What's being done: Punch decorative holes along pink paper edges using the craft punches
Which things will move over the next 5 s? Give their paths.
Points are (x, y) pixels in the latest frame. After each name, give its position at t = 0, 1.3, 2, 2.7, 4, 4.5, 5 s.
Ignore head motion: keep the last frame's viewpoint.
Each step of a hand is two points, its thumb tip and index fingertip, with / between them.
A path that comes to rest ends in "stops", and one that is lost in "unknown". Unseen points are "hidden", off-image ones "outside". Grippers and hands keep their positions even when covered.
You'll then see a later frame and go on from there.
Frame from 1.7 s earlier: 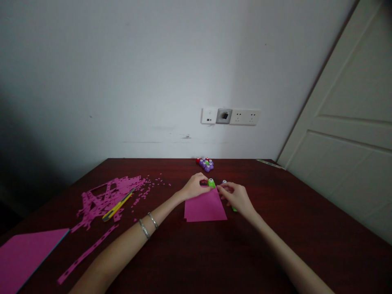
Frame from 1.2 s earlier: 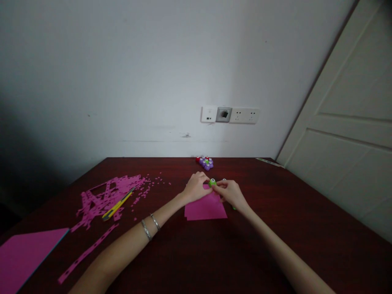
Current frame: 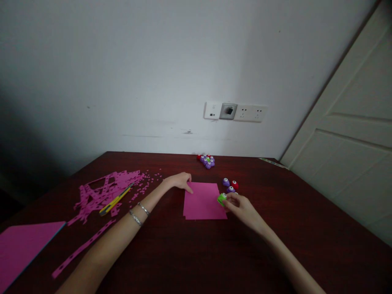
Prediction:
green craft punch: (222, 199) (228, 203) (229, 204) (231, 203) (228, 201) (227, 203) (225, 205)
left hand: (193, 194)/(191, 183) (193, 194)/(190, 182) (190, 188)/(193, 181) (190, 178)/(189, 179) stops
right hand: (222, 201)/(223, 204) (229, 206)/(229, 210) (229, 206)/(230, 210) (232, 207)/(231, 205) (228, 205)/(230, 205) (227, 206)/(229, 207) (226, 208)/(224, 207)

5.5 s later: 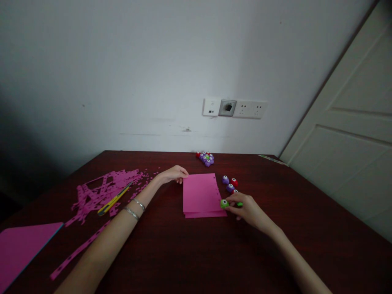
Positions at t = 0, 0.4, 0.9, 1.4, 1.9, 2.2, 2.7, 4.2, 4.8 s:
left hand: (189, 178)/(189, 179) (189, 178)/(189, 179) (195, 179)/(191, 170) (206, 215)/(208, 187) (204, 215)/(209, 188) (205, 214)/(210, 188) (205, 214)/(210, 187) (215, 188)/(213, 190) (224, 196)/(214, 209)
right hand: (226, 206)/(223, 205) (226, 207)/(222, 206) (226, 209)/(222, 207) (226, 210)/(222, 208) (226, 210)/(222, 208) (226, 211)/(222, 208) (225, 212)/(221, 207) (226, 196)/(232, 209) (219, 203)/(233, 220)

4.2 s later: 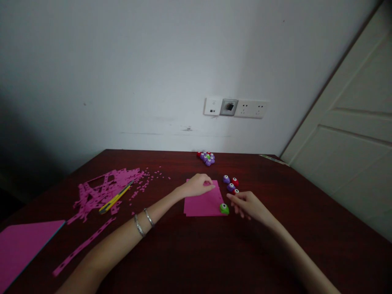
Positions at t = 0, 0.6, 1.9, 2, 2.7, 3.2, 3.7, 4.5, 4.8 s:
left hand: (216, 187)/(214, 189) (226, 195)/(215, 208) (231, 206)/(219, 214) (232, 206)/(218, 214) (233, 206)/(219, 214) (225, 201)/(214, 199) (210, 202)/(210, 192) stops
right hand: (227, 195)/(233, 208) (221, 202)/(235, 219) (230, 210)/(231, 217) (230, 210)/(231, 217) (227, 211)/(232, 216) (221, 204)/(233, 215) (224, 199)/(234, 210) (227, 212)/(226, 208) (229, 212)/(227, 208)

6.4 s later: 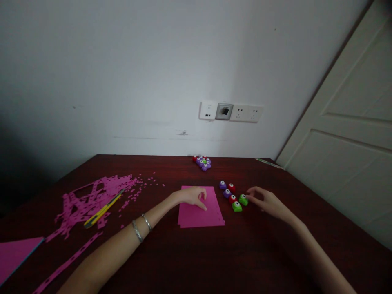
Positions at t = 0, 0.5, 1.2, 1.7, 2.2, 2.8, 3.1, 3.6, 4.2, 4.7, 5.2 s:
purple craft punch: (205, 168) (205, 168) (205, 167) (202, 166) (200, 175) (202, 180) (203, 181) (208, 178) (212, 179) (213, 193) (211, 199)
left hand: (208, 212)/(205, 201) (207, 211)/(205, 203) (208, 172)/(203, 169) (205, 170)/(202, 171) (201, 179)/(197, 180) (202, 183)/(199, 184) (204, 184)/(201, 185) (201, 188)/(209, 178) (201, 192)/(213, 182) (200, 183)/(205, 183) (208, 193)/(211, 193)
right hand: (247, 197)/(247, 196) (246, 190)/(248, 196) (247, 190)/(249, 196) (247, 190)/(250, 196) (248, 187)/(247, 190) (209, 189)/(206, 182) (206, 191)/(203, 179) (208, 187)/(207, 177) (211, 183)/(213, 181) (218, 200)/(214, 190) (219, 205)/(210, 194)

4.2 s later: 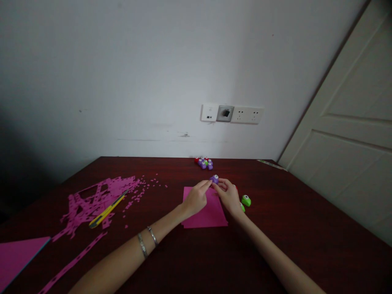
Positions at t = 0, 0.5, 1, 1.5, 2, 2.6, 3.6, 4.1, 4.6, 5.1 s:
purple craft punch: (215, 179) (216, 193) (214, 198) stops
left hand: (204, 192)/(215, 182) (203, 183)/(208, 183) (210, 193)/(213, 193) (213, 195)/(215, 195) (212, 197)/(213, 198) stops
right hand: (214, 183)/(215, 181) (221, 200)/(216, 190) (222, 204)/(212, 194) (221, 206)/(211, 194) stops

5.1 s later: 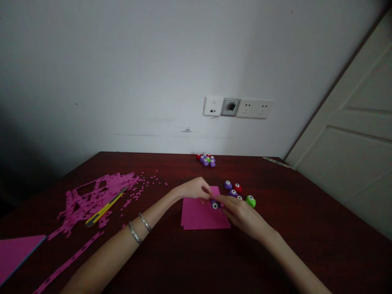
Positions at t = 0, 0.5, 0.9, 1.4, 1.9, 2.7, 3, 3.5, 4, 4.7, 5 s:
pink paper sheet with punched edge: (203, 207) (203, 207) (203, 207) (203, 207) (203, 207) (203, 207) (204, 205) (203, 204) (203, 195) (203, 192) (203, 189)
purple craft punch: (215, 204) (215, 205) (217, 200) (221, 213) (228, 207) (231, 212) (231, 212) (231, 211) (236, 210) stops
left hand: (210, 199)/(215, 201) (211, 199)/(216, 201) (204, 188)/(206, 190) (198, 201)/(195, 187) (198, 202)/(196, 187) (197, 201)/(197, 186) (194, 189)/(198, 184) (195, 184)/(196, 184) (193, 179)/(193, 179) (192, 175)/(192, 175) (193, 174)/(193, 174)
right hand: (224, 208)/(212, 198) (223, 208)/(212, 198) (222, 206)/(216, 198) (219, 217)/(225, 220) (229, 214)/(230, 209) (234, 219)/(231, 213) (233, 219)/(232, 214) (232, 219)/(235, 215) (236, 217)/(238, 213) (237, 215)/(242, 216) (236, 214)/(241, 216)

